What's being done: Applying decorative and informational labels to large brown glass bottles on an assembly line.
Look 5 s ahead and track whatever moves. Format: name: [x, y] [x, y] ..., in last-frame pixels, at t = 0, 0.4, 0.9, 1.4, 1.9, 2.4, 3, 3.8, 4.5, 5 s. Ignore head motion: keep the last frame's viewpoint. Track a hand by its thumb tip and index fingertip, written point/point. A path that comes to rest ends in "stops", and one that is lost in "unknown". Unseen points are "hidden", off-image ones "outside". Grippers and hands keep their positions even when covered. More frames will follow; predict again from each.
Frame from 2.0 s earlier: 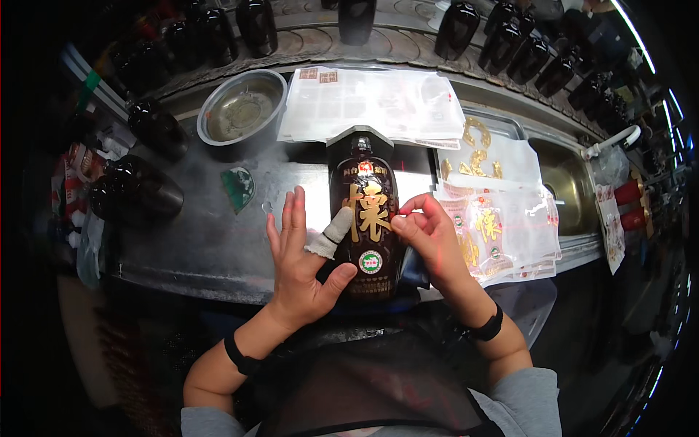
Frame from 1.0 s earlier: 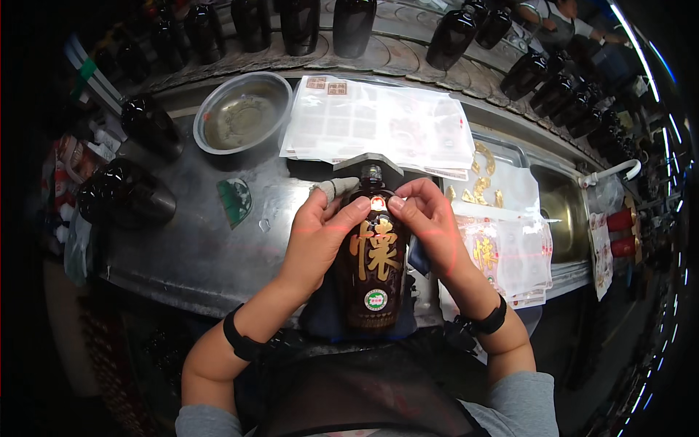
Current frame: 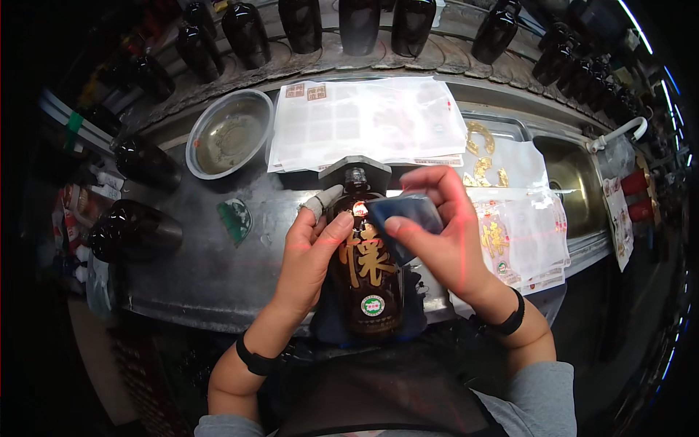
brown bottle with gold label: [367, 260] [369, 258] [369, 257] [370, 259] [369, 261] [375, 260] [372, 265] [359, 267] [336, 273] [345, 265]
blue squeegee card: [406, 224] [407, 203] [406, 194] [403, 209] [419, 225] [420, 224] [422, 248] [383, 251] [342, 273] [369, 247]
left hand: [346, 214]/[345, 190] [347, 216]/[349, 193] [338, 218]/[333, 180] [345, 232]/[350, 199] [362, 249]/[363, 227] [363, 246]/[368, 224] [378, 286]/[378, 255] [338, 275]/[342, 237] [299, 289]/[306, 255] [317, 289]/[324, 255]
right hand: [394, 215]/[402, 194] [397, 193]/[402, 170] [394, 189]/[403, 169] [394, 197]/[403, 177] [416, 208]/[425, 195] [412, 208]/[421, 197] [416, 234]/[427, 216] [398, 269]/[376, 251] [356, 272]/[324, 263] [377, 249]/[351, 241]

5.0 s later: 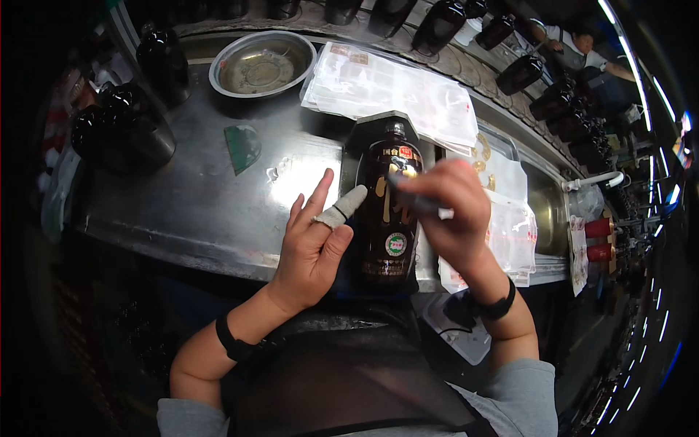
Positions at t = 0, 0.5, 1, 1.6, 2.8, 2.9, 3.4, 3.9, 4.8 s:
brown bottle with gold label: [390, 208] [401, 208] [400, 207] [396, 209] [396, 209] [396, 209] [396, 209] [398, 210] [406, 209]
blue squeegee card: [415, 197] [430, 267] [443, 230] [438, 176] [419, 218] [416, 235] [345, 305] [419, 278] [440, 249]
left hand: [350, 228]/[357, 199] [377, 244]/[374, 198] [384, 251]/[383, 208] [372, 188]/[373, 165] [344, 204]/[349, 193] [341, 209]/[348, 199] [322, 249]/[331, 219] [368, 263]/[355, 212] [411, 265]/[410, 235]
right hand: [416, 202]/[407, 186] [413, 272]/[425, 256] [439, 218]/[446, 219] [432, 161]/[438, 157] [423, 223]/[426, 211] [420, 243]/[419, 234] [357, 320]/[354, 312] [419, 270]/[428, 263] [441, 236]/[447, 238]

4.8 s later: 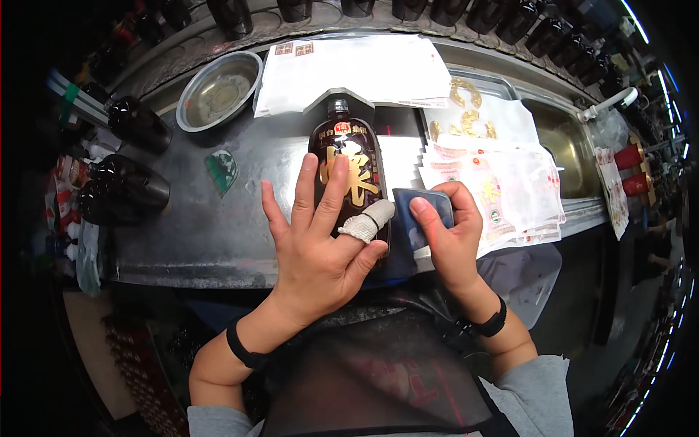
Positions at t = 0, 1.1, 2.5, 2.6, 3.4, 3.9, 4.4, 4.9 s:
brown bottle with gold label: [349, 180] [348, 183] [346, 188] [346, 188] [361, 194] [372, 194] [366, 198] [373, 206]
blue squeegee card: [422, 216] [407, 170] [432, 256] hidden hidden hidden hidden hidden
left hand: [378, 242]/[375, 208] [321, 182]/[327, 151] [267, 130]/[284, 129] [276, 108]/[294, 114] [306, 103]/[315, 94] [314, 79]/[322, 83] [309, 87]/[314, 92] [327, 82]/[331, 85]
right hand: [417, 200]/[428, 201] [399, 150]/[409, 147] [417, 213]/[418, 215] [408, 244]/[425, 207] [389, 263]/[412, 187] [386, 263]/[417, 188] [390, 271]/[415, 190] [390, 265]/[410, 189]

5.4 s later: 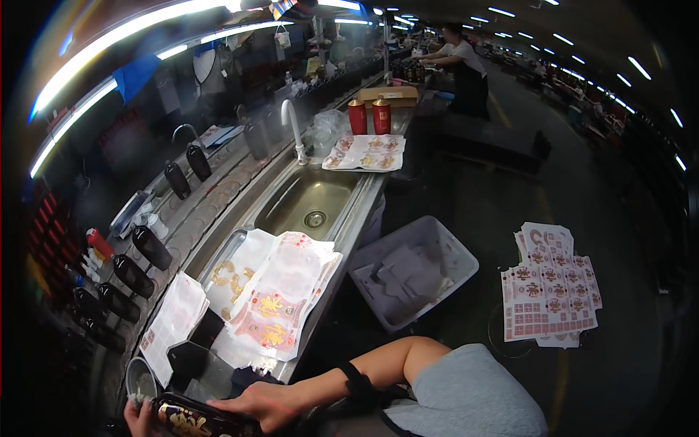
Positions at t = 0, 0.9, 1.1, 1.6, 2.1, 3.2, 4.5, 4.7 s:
brown bottle with gold label: [202, 420] hidden outside outside hidden hidden hidden hidden
right hand: [251, 433]/[209, 405] outside/[194, 435] outside outside outside [241, 366]/[239, 370] [332, 376]/[340, 371] [336, 357]/[342, 353]

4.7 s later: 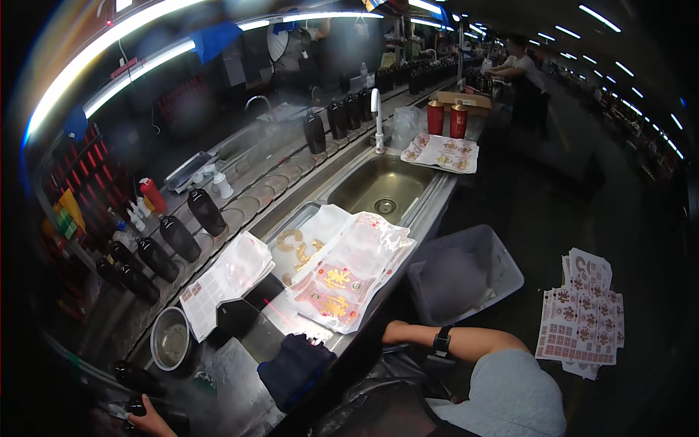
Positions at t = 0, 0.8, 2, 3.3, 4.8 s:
blue squeegee card: hidden hidden hidden [366, 313] [337, 317]
plain brown glass bottle: [139, 378] [139, 378] [139, 378] [139, 378] [122, 366]
left hand: [139, 398]/[127, 411] outside outside outside [114, 347]/[101, 359]
right hand: [381, 341]/[387, 339] [392, 337]/[395, 338] [363, 345]/[356, 337] [329, 297]/[333, 301] [306, 310]/[307, 312]

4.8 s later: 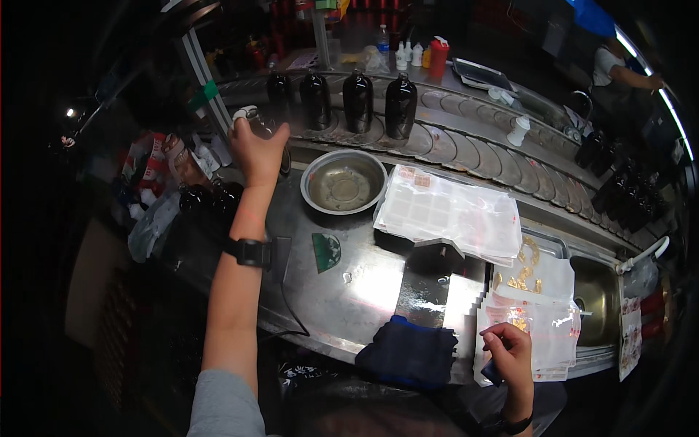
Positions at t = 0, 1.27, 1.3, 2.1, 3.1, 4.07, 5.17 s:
blue squeegee card: [493, 371] hidden hidden [505, 209] [512, 167] hidden [475, 230]
plain brown glass bottle: [268, 147] [425, 318] stops
plain brown glass bottle: [281, 96] [281, 96] [281, 96] [281, 96] [457, 131] [226, 258] [211, 249]
plain brown glass bottle: [316, 99] [316, 99] [316, 99] [316, 99] [500, 138] [320, 218] [259, 241]
left hand: [282, 125]/[251, 118] [450, 306]/[430, 269] [451, 306]/[430, 268] [414, 208]/[388, 200] [464, 102]/[453, 109] [213, 220]/[213, 216] [344, 262]/[345, 242]
right hand: [487, 335]/[484, 336] [416, 368]/[452, 316] [418, 368]/[454, 316] [488, 174]/[518, 151] [499, 143]/[520, 136] [316, 223]/[341, 168] [456, 201]/[445, 187]

